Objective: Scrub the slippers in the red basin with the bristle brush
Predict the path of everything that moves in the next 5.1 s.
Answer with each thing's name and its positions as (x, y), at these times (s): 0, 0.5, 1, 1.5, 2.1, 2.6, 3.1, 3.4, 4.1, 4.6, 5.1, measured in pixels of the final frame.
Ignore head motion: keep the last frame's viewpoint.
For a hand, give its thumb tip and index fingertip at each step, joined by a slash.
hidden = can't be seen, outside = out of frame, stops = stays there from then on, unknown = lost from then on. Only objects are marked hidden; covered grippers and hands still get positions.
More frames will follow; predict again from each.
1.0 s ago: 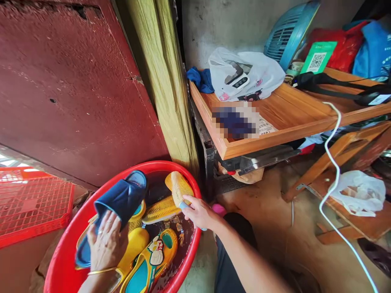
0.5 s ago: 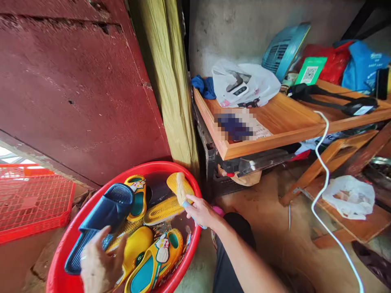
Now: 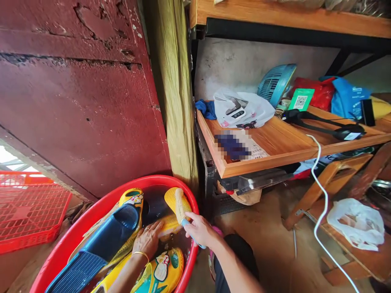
bristle brush with blue handle: (180, 210) (179, 210) (164, 225) (164, 235) (162, 246) outside outside outside (170, 224) (179, 213) (184, 214)
yellow cartoon slide with blue insole: (164, 227) (136, 261) (125, 277) (119, 287) (110, 292) (107, 292) outside outside (120, 281) (112, 248) (95, 237)
left hand: (152, 237)/(164, 223) (128, 253)/(130, 247) (127, 273)/(128, 266) (134, 279)/(126, 253) (129, 277)/(128, 253) (118, 278)/(129, 261) (121, 282)/(128, 262) (125, 277)/(130, 262) (134, 280)/(137, 258) (92, 273)/(98, 251) (86, 240)/(86, 232)
right hand: (187, 227)/(184, 214) (182, 230)/(182, 214) (173, 255)/(168, 235) (175, 266)/(166, 249) (179, 266)/(171, 258) outside outside outside (181, 246)/(179, 227) (183, 230)/(181, 223) (187, 227)/(185, 217)

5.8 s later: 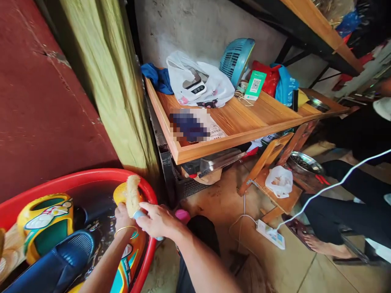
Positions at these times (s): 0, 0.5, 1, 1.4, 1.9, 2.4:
bristle brush with blue handle: (133, 198) (116, 208) (63, 256) (85, 234) (94, 237) outside
yellow dinosaur clog: (103, 223) (81, 243) outside outside (57, 289) (69, 269)
right hand: (138, 220)/(137, 210) (129, 229)/(126, 216) (112, 271)/(94, 258) (112, 261)/(104, 243) (115, 265)/(105, 245) outside

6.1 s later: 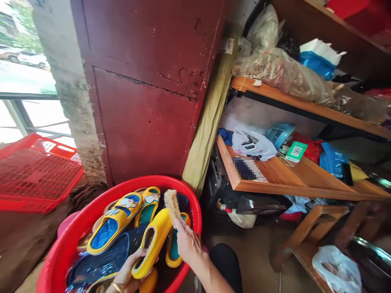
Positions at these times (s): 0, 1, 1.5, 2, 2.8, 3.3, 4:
bristle brush with blue handle: (173, 208) (175, 203) (184, 201) (186, 207) (181, 209) (179, 213) (179, 221)
yellow dinosaur clog: hidden (161, 232) (132, 192) (125, 198) (125, 202) (124, 203) (122, 207)
right hand: (182, 238)/(176, 221) (174, 227)/(176, 213) (183, 218)/(184, 209) (185, 225)/(185, 214) (181, 229)/(182, 215) (182, 234)/(181, 218) (188, 243)/(183, 226)

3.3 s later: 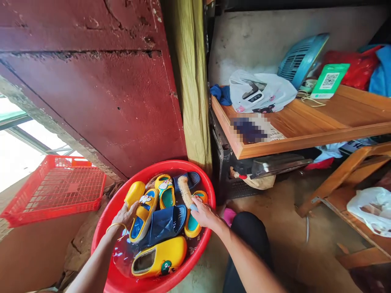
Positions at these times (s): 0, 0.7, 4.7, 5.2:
bristle brush with blue handle: (186, 194) (186, 202) (177, 215) (180, 199)
navy blue slipper: (161, 226) (161, 226) (176, 230) (178, 230)
yellow dinosaur clog: (134, 195) (127, 207) stops
left hand: (140, 204)/(135, 203) (150, 204)/(141, 196) (172, 224)/(168, 229) (173, 231)/(177, 232)
right hand: (193, 212)/(190, 198) (199, 220)/(192, 205) (188, 243)/(181, 227) (192, 222)/(184, 210)

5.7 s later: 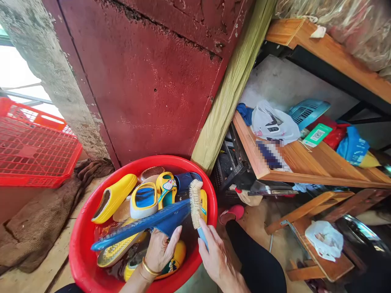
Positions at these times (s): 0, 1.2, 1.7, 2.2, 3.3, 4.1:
bristle brush with blue handle: (196, 208) hidden (193, 236) (181, 209) (191, 238) (191, 195)
navy blue slipper: (147, 225) (171, 212) (172, 199) (181, 235) (179, 207) (180, 209)
left hand: (179, 231)/(181, 229) (186, 236)/(182, 246) (180, 226)/(181, 224) (179, 229)/(179, 230) (182, 224)/(182, 220) (184, 228)/(182, 222)

